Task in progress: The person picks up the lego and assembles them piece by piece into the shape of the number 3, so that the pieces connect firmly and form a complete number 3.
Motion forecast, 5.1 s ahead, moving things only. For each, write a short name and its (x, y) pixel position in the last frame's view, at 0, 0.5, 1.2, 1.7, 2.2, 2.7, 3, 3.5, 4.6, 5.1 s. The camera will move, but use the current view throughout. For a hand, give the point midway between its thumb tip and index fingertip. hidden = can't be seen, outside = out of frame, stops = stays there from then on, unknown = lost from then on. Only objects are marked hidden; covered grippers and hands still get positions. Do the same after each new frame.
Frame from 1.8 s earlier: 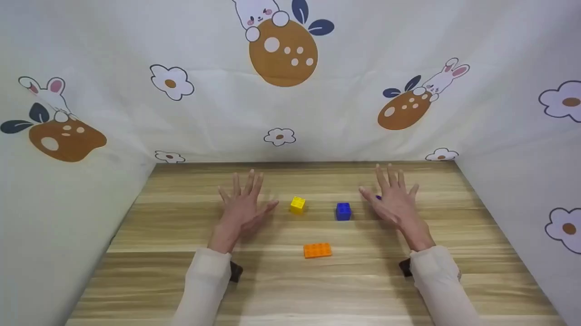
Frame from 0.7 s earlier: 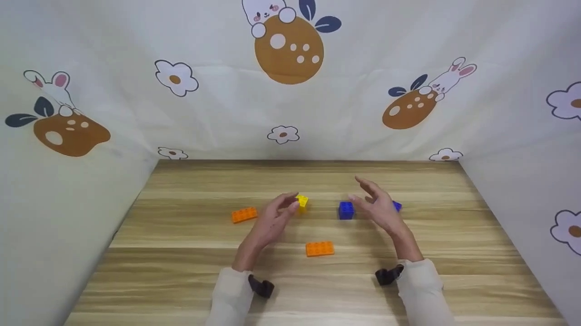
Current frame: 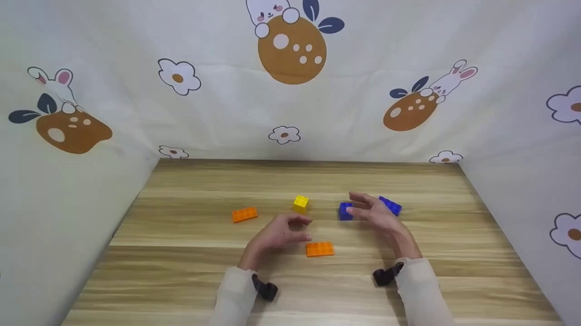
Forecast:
square blue lego brick: (346, 211) (346, 211) (344, 212) (337, 212) (331, 219) (328, 228) (328, 233) (327, 237) stops
left hand: (308, 232) (312, 248) stops
right hand: (345, 204) (343, 211) (343, 214) (337, 213) (329, 221) (328, 232) (327, 236) (327, 240) stops

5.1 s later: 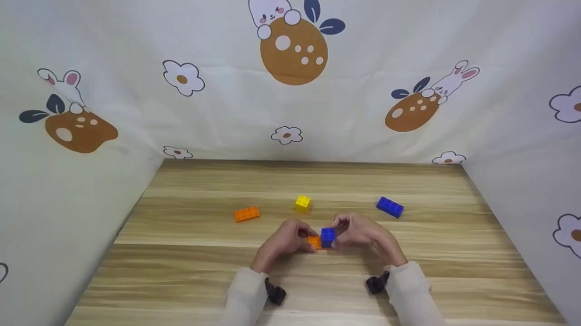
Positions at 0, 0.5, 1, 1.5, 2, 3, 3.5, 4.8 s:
long blue lego brick: (390, 206) (390, 206) (390, 206) (390, 206) (390, 206) (391, 207) (388, 202) (348, 203)
right hand: (330, 242) (328, 242) (333, 217) (365, 194) (383, 197) (393, 212) (390, 209) (352, 207)

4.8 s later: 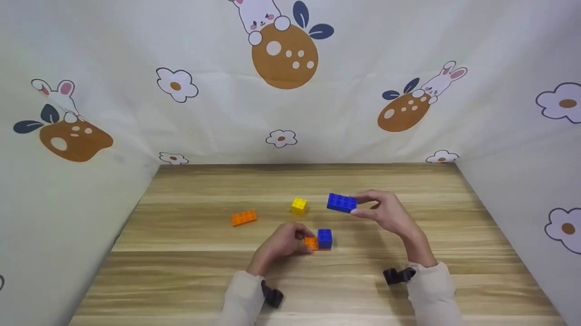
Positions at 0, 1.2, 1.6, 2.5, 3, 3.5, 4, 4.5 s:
long blue lego brick: (341, 203) (321, 224) (318, 229) stops
right hand: (347, 208) (325, 226) (323, 232) (325, 234) stops

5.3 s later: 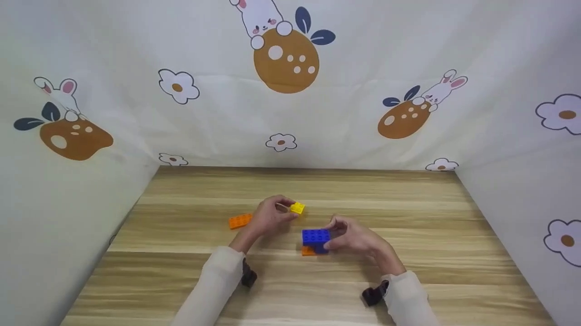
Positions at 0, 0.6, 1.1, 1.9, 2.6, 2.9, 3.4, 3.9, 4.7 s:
square yellow lego brick: (297, 210) (297, 210) (297, 208) (302, 207) (318, 221) (323, 223) (323, 226) stops
left hand: (293, 212) (296, 208) (296, 208) (301, 209) (318, 220) (323, 222) (321, 227) stops

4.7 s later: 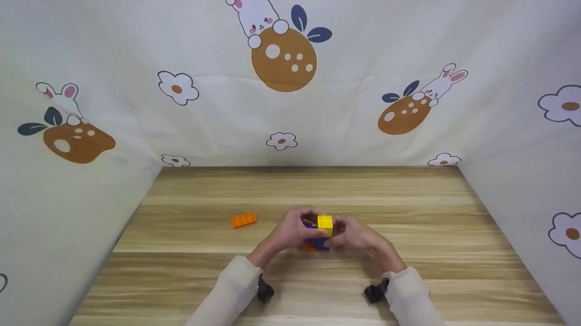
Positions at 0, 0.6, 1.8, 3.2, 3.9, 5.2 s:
left hand: (324, 227) (324, 228) (323, 229) (246, 215) (234, 220) (239, 224)

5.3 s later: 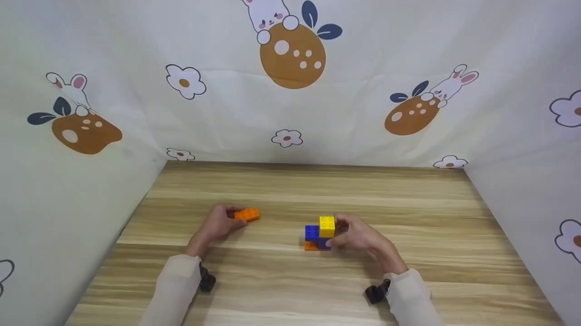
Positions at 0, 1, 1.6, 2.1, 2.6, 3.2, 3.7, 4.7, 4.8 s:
flat orange lego plate: (246, 215) (281, 208) (309, 212) (319, 217) stops
left hand: (241, 219) (276, 211) (304, 215) (313, 219) stops

